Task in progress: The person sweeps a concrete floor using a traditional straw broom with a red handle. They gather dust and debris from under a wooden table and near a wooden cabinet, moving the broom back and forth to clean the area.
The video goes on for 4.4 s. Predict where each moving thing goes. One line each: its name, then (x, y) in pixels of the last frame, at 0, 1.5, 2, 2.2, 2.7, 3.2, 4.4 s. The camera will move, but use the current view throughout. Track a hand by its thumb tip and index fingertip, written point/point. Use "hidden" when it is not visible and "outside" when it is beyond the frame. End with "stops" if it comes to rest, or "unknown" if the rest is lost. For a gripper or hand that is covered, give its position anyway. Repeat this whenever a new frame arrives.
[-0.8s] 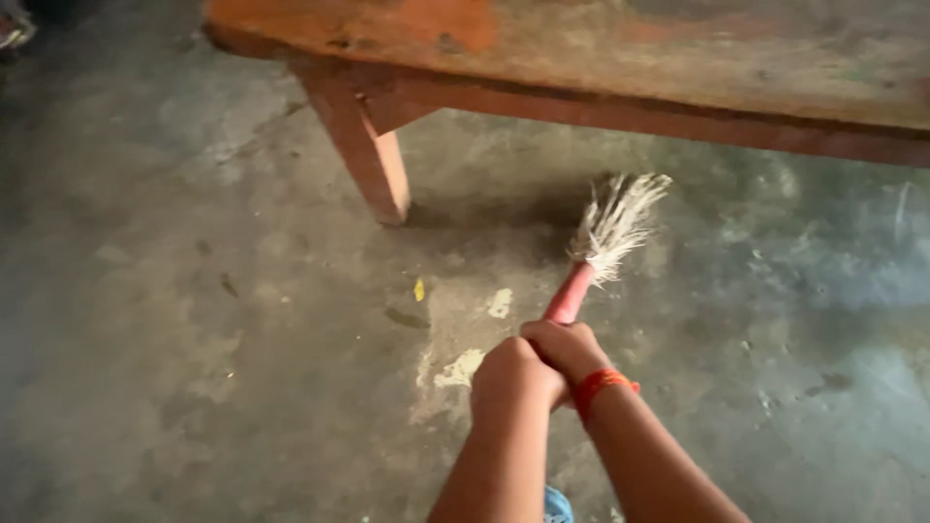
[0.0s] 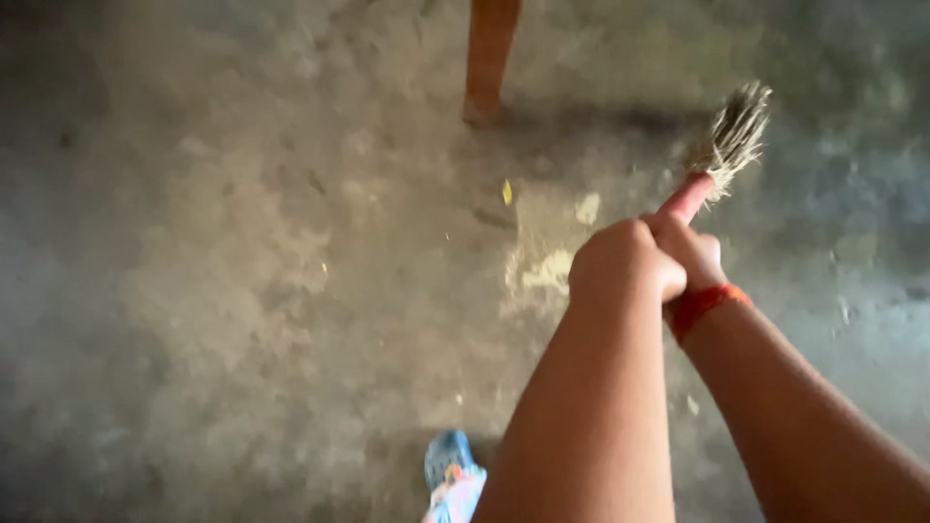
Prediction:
straw broom with red handle: (699, 186) (412, 219) (404, 190) (371, 189) (354, 184) (329, 188) (588, 199)
left hand: (655, 287)/(646, 262) (365, 300)/(353, 288) (374, 235)/(366, 225) (348, 242)/(344, 233) (316, 223)/(315, 213) (335, 221)/(336, 212) (568, 259)/(561, 249)
right hand: (644, 223)/(642, 235) (353, 233)/(356, 258) (391, 176)/(370, 210) (329, 198)/(333, 213) (307, 201)/(302, 209) (314, 184)/(305, 225) (570, 208)/(554, 226)

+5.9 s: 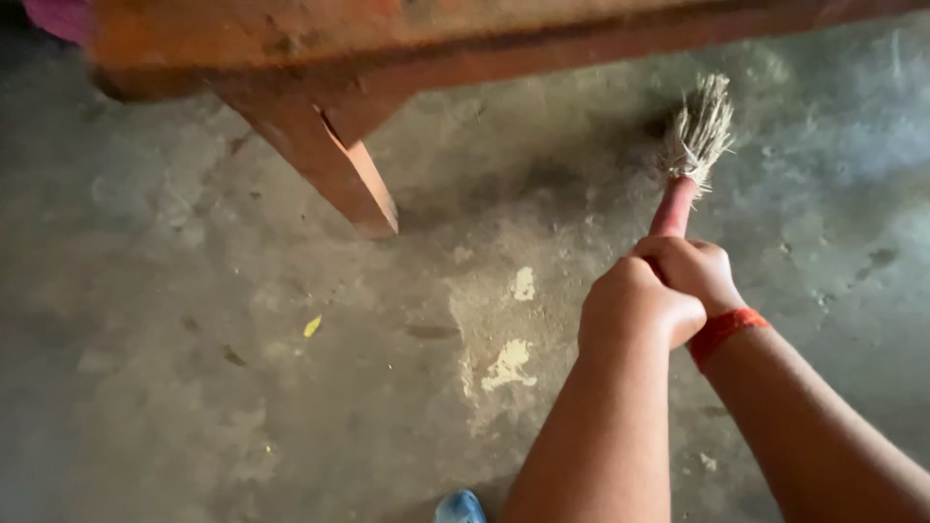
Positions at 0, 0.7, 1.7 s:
straw broom with red handle: (679, 195) (596, 192) (626, 132)
left hand: (673, 311)/(662, 285) (548, 341)/(551, 344) (610, 264)/(607, 266)
right hand: (640, 247)/(637, 254) (545, 275)/(568, 268) (601, 199)/(604, 196)

